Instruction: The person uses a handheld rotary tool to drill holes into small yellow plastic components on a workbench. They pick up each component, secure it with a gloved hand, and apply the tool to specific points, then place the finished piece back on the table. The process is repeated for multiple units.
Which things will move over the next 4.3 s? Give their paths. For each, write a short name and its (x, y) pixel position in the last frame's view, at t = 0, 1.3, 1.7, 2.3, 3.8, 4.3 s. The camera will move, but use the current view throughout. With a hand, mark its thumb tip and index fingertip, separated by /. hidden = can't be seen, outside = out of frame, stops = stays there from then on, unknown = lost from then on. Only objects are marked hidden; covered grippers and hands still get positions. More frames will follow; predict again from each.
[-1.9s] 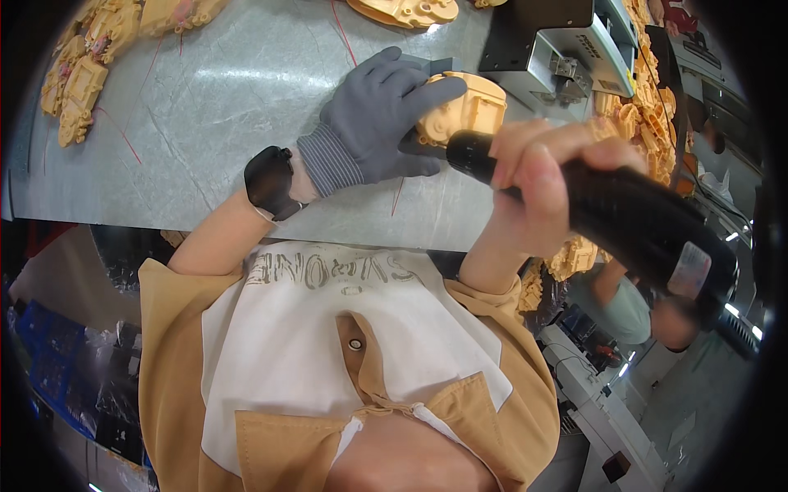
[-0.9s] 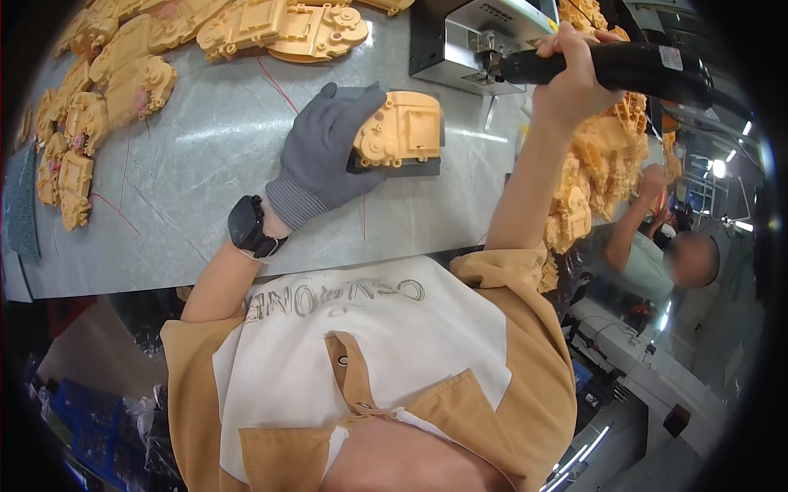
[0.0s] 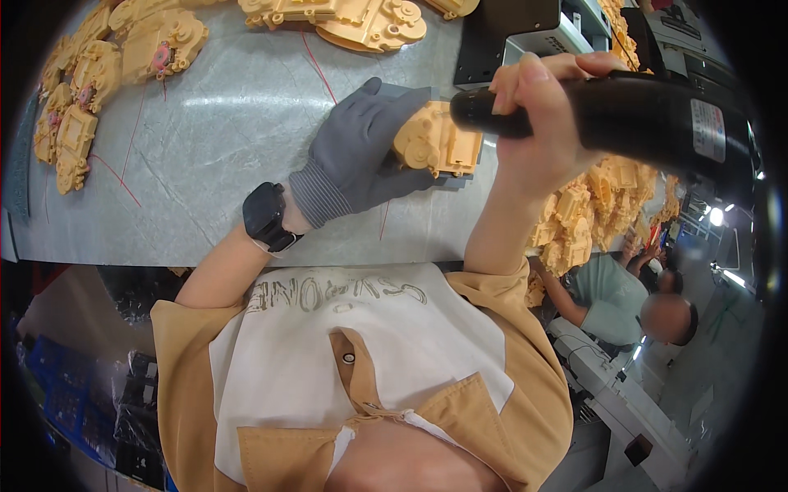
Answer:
black electric screwdriver: (603, 116) (584, 257) (574, 240) (570, 266) (630, 112) (651, 182)
yellow plastic gearbox housing: (437, 139) (163, 258) hidden hidden hidden hidden
yellow plastic gearbox housing: (74, 148) (74, 148) (74, 148) (119, 175) (429, 135) (435, 127)
left hand: (420, 172)/(429, 99) (176, 281)/(129, 272) (107, 305)/(93, 296) (148, 180)/(94, 156) (409, 169)/(428, 101) (416, 167)/(429, 99)
right hand: (533, 72)/(589, 51) (610, 255)/(631, 231) (592, 227)/(612, 200) (581, 260)/(602, 236) (624, 71)/(637, 84) (635, 135)/(660, 141)

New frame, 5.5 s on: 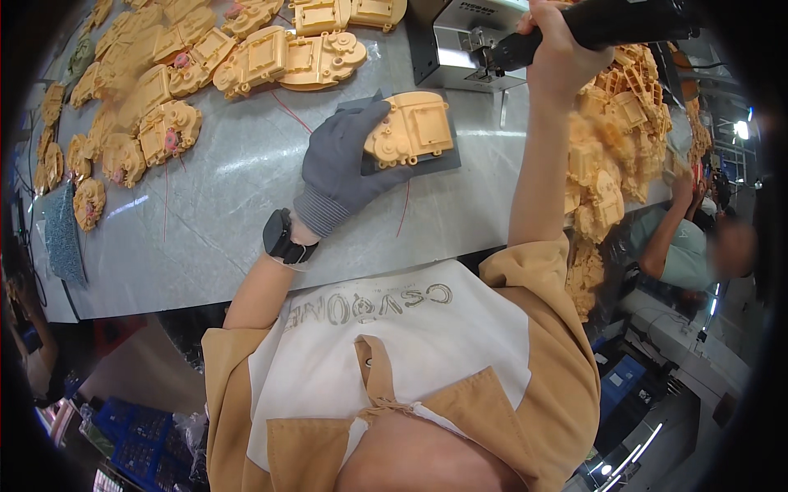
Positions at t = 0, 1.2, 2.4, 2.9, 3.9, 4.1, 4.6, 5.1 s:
black electric screwdriver: (585, 30) (595, 41) (549, 134) (581, 22) (493, 143) (494, 133) (609, 34) (619, 66)
right hand: outside (538, 23)/(564, 16) (472, 117)/(513, 93) outside (410, 133)/(464, 80) (396, 139)/(412, 84) (556, 0)/outside (565, 26)/(610, 16)

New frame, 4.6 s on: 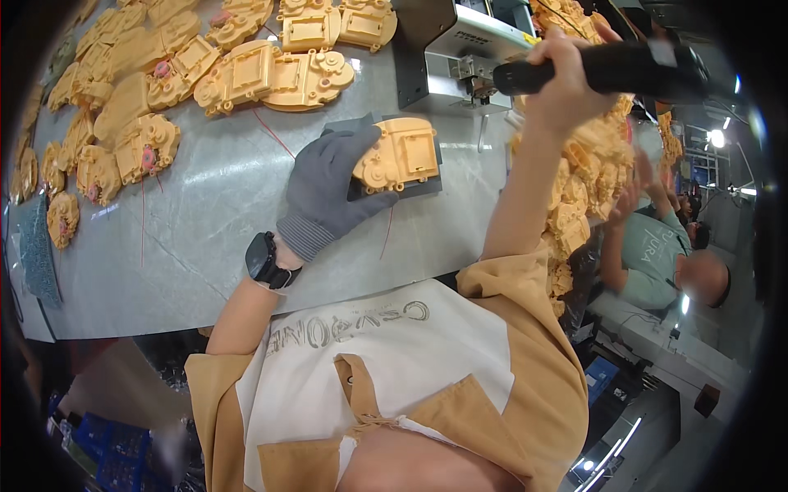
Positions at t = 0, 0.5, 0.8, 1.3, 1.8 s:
black electric screwdriver: (597, 70) (604, 103) (569, 63) (594, 78) (582, 131)
right hand: (549, 34)/(592, 26) (555, 62)/(601, 53) (517, 43)/(550, 31) (549, 42)/(588, 36) (534, 98)/(573, 74)

